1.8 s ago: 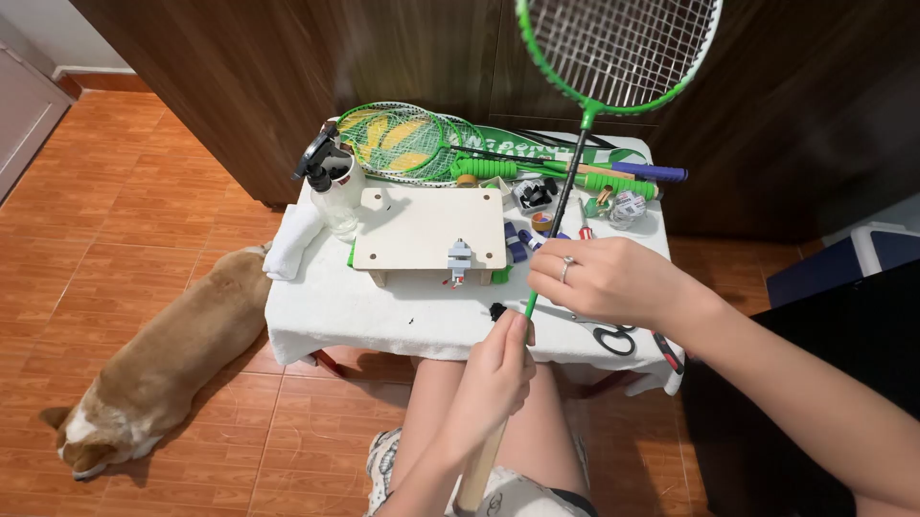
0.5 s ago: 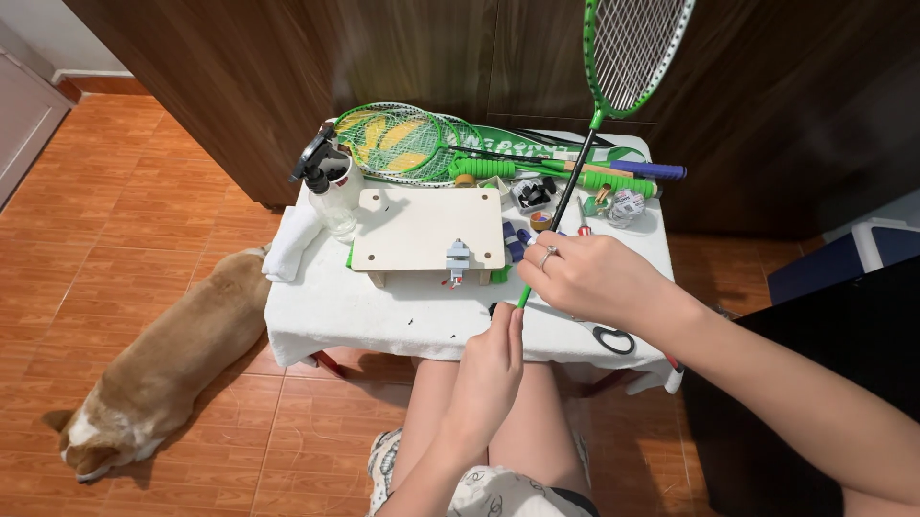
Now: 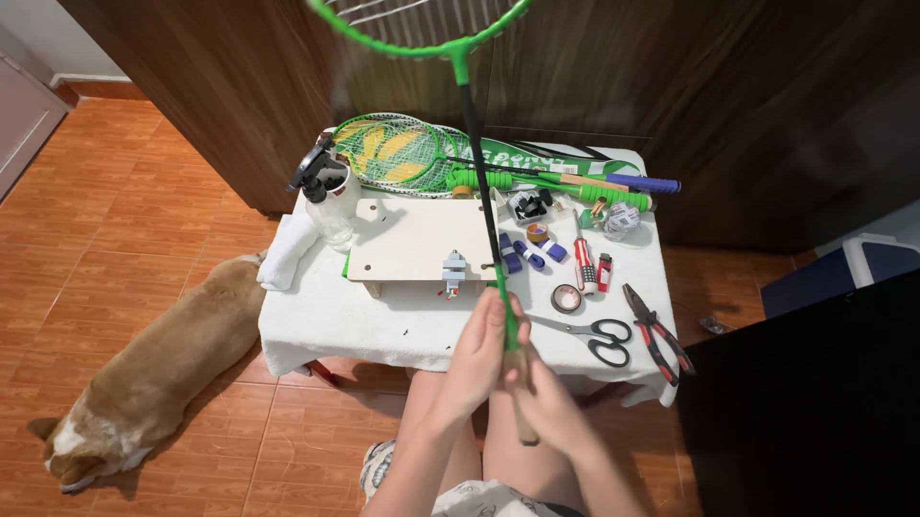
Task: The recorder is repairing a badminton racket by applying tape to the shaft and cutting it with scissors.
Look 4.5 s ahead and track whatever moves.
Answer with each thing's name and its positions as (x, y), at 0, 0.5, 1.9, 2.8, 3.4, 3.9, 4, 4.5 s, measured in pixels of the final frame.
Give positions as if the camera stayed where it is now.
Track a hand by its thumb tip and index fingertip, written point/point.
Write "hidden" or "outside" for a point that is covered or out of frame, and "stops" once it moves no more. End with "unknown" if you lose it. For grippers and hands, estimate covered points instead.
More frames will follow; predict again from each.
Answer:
green badminton racket with bare wooden handle: (480, 169) (490, 175) (510, 169) (496, 174) (489, 176) (518, 173) (538, 168) (521, 173)
left hand: (497, 303)/(520, 316) (505, 288)/(506, 270) (516, 299)/(520, 280) (513, 304)/(516, 286) (496, 277)/(504, 280) (505, 299)/(517, 281) (509, 302)/(525, 282) (519, 296)/(528, 280)
right hand: (500, 366)/(497, 336) (513, 369)/(528, 345) (541, 393)/(506, 372) (567, 387)/(516, 406) (535, 378)/(510, 357) (567, 379)/(514, 386) stops

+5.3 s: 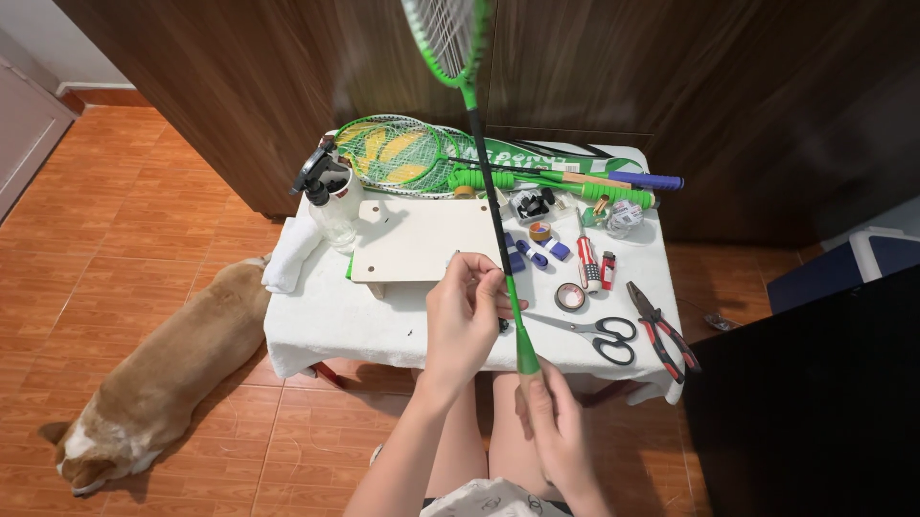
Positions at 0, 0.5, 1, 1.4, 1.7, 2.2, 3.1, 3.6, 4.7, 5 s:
green badminton racket with bare wooden handle: (487, 178) (502, 176) (517, 175) (506, 180) (498, 189) (502, 189) (532, 188) (520, 195) (480, 194) (532, 187)
left hand: (497, 271)/(497, 274) (488, 280)/(497, 266) (530, 317)/(528, 269) (524, 306)/(519, 269) (513, 302)/(516, 279) (513, 298)/(519, 295) (513, 310)/(514, 280) (515, 308)/(513, 268) (490, 280)/(502, 290) (520, 312)/(531, 291)
right hand: (534, 384)/(519, 363) (568, 385)/(514, 388) (571, 377)/(516, 394) (554, 381)/(529, 364) (550, 387)/(530, 366) (563, 390)/(524, 376) (576, 398)/(546, 366) (572, 402)/(542, 376) (576, 416)/(525, 370) (584, 391)/(541, 359)

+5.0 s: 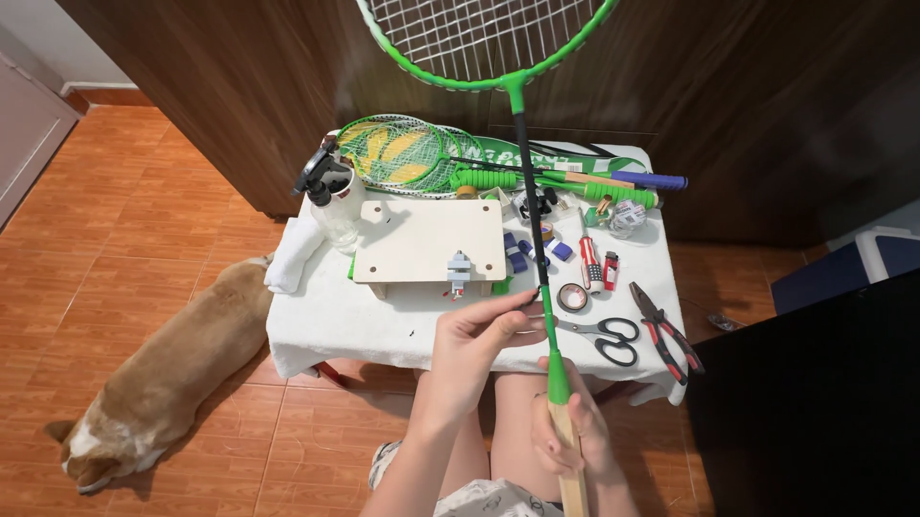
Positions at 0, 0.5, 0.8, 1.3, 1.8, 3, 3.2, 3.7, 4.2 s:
green badminton racket with bare wooden handle: (530, 187) (513, 197) (517, 198) (507, 202) (500, 196) (487, 184) (455, 192) (463, 178) (507, 190)
black-handled scissors: (586, 329) (586, 329) (586, 329) (586, 329) (586, 329) (586, 329) (582, 323) (607, 319) (635, 279)
left hand: (519, 312)/(530, 291) (523, 313)/(520, 300) (517, 312)/(519, 289) (516, 306)/(511, 287) (509, 297)/(511, 295) (519, 331)/(533, 337) (482, 319)/(499, 337) (469, 321)/(497, 338) (492, 351)/(509, 374)
right hand: (584, 392)/(540, 360) (584, 401)/(541, 369) (583, 400)/(540, 369) (545, 390)/(523, 360) (556, 387)/(520, 367) (561, 359)/(539, 345) (606, 330)/(608, 312) (637, 339)/(644, 319) (702, 277)/(736, 250)

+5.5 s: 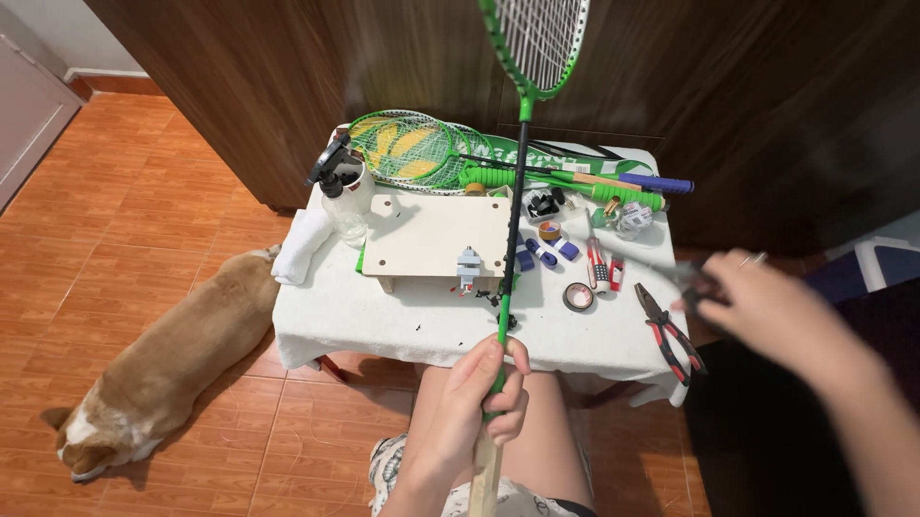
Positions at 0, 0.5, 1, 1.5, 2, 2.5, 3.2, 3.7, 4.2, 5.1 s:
green badminton racket with bare wooden handle: (519, 187) (510, 181) (507, 186) (512, 192) (501, 197) (518, 200) (564, 198) (564, 185) (549, 191) (589, 199)
black-handled scissors: (673, 273) (603, 327) (647, 324) stops
left hand: (494, 342)/(520, 373) (514, 332)/(545, 352) (529, 299)/(479, 237) (531, 293)/(521, 284) (520, 292)/(507, 301) (528, 308)/(519, 313) (507, 323)/(503, 318) (509, 344)/(511, 299) (547, 318)/(562, 326) (543, 328)/(558, 336)
right hand: (696, 305)/(713, 289) (618, 350)/(627, 323) (528, 384)/(542, 352) (530, 387)/(550, 355) (552, 408)/(524, 382) (599, 410)/(546, 419) (616, 407)/(555, 397) (618, 411)/(553, 396) (610, 347)/(575, 352) (571, 298)/(558, 293)

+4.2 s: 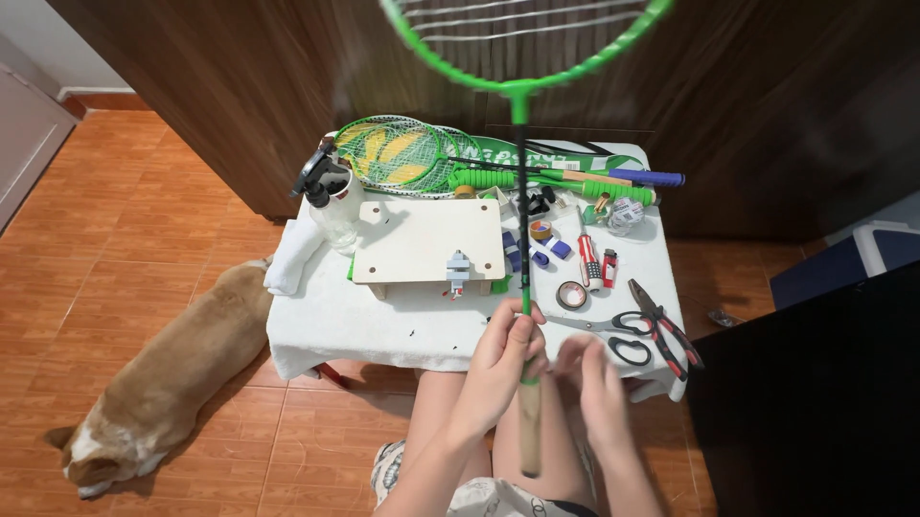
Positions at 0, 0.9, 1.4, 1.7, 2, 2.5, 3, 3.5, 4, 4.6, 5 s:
green badminton racket with bare wooden handle: (523, 192) (563, 198) (548, 201) (558, 205) (545, 208) (525, 207) (528, 210) (537, 210) (532, 206) (565, 211) (562, 222)
left hand: (527, 320)/(543, 328) (524, 331)/(540, 337) (514, 328)/(528, 348) (512, 332)/(520, 360) (505, 341)/(504, 375) (513, 319)/(523, 331) (506, 320)/(525, 340) (505, 331)/(507, 361) (509, 327)/(511, 357) (528, 325)/(535, 309) (524, 334)/(528, 369)
right hand: (597, 346)/(564, 352) (552, 298)/(539, 295) (541, 304)/(528, 299) (540, 312)/(532, 308) (534, 319)/(515, 324) (543, 299)/(522, 285) (522, 313)/(516, 304) (528, 322)/(523, 329) (544, 317)/(529, 304) (541, 300)/(538, 312) (533, 300)/(526, 297)

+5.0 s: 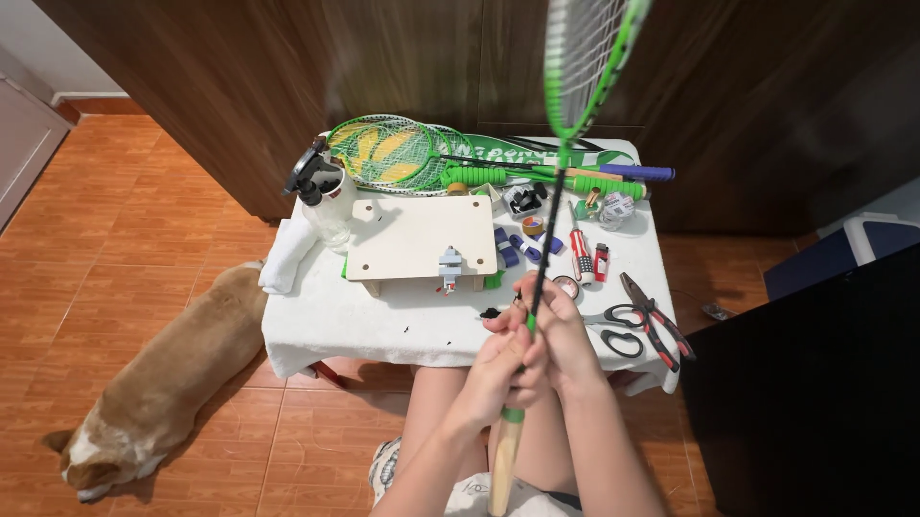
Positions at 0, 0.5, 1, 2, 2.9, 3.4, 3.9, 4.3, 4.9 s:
green badminton racket with bare wooden handle: (552, 215) (467, 208) (463, 214) (469, 189) (474, 190) (471, 194) (472, 196) (479, 196) (468, 198)
left hand: (516, 326)/(521, 361) (463, 318)/(479, 354) (460, 329)/(481, 373) (483, 278)/(487, 248) (494, 283)/(494, 277) (497, 281)/(492, 277) (499, 283)/(492, 283) (496, 289)/(497, 280) (484, 280)/(483, 278)
right hand: (526, 293)/(519, 290) (522, 278)/(520, 277) (489, 325)/(500, 322) (511, 384)/(505, 363) (510, 386)/(529, 357) (511, 385)/(532, 356) (508, 387)/(530, 358) (509, 387)/(528, 360) (511, 395)/(502, 372)

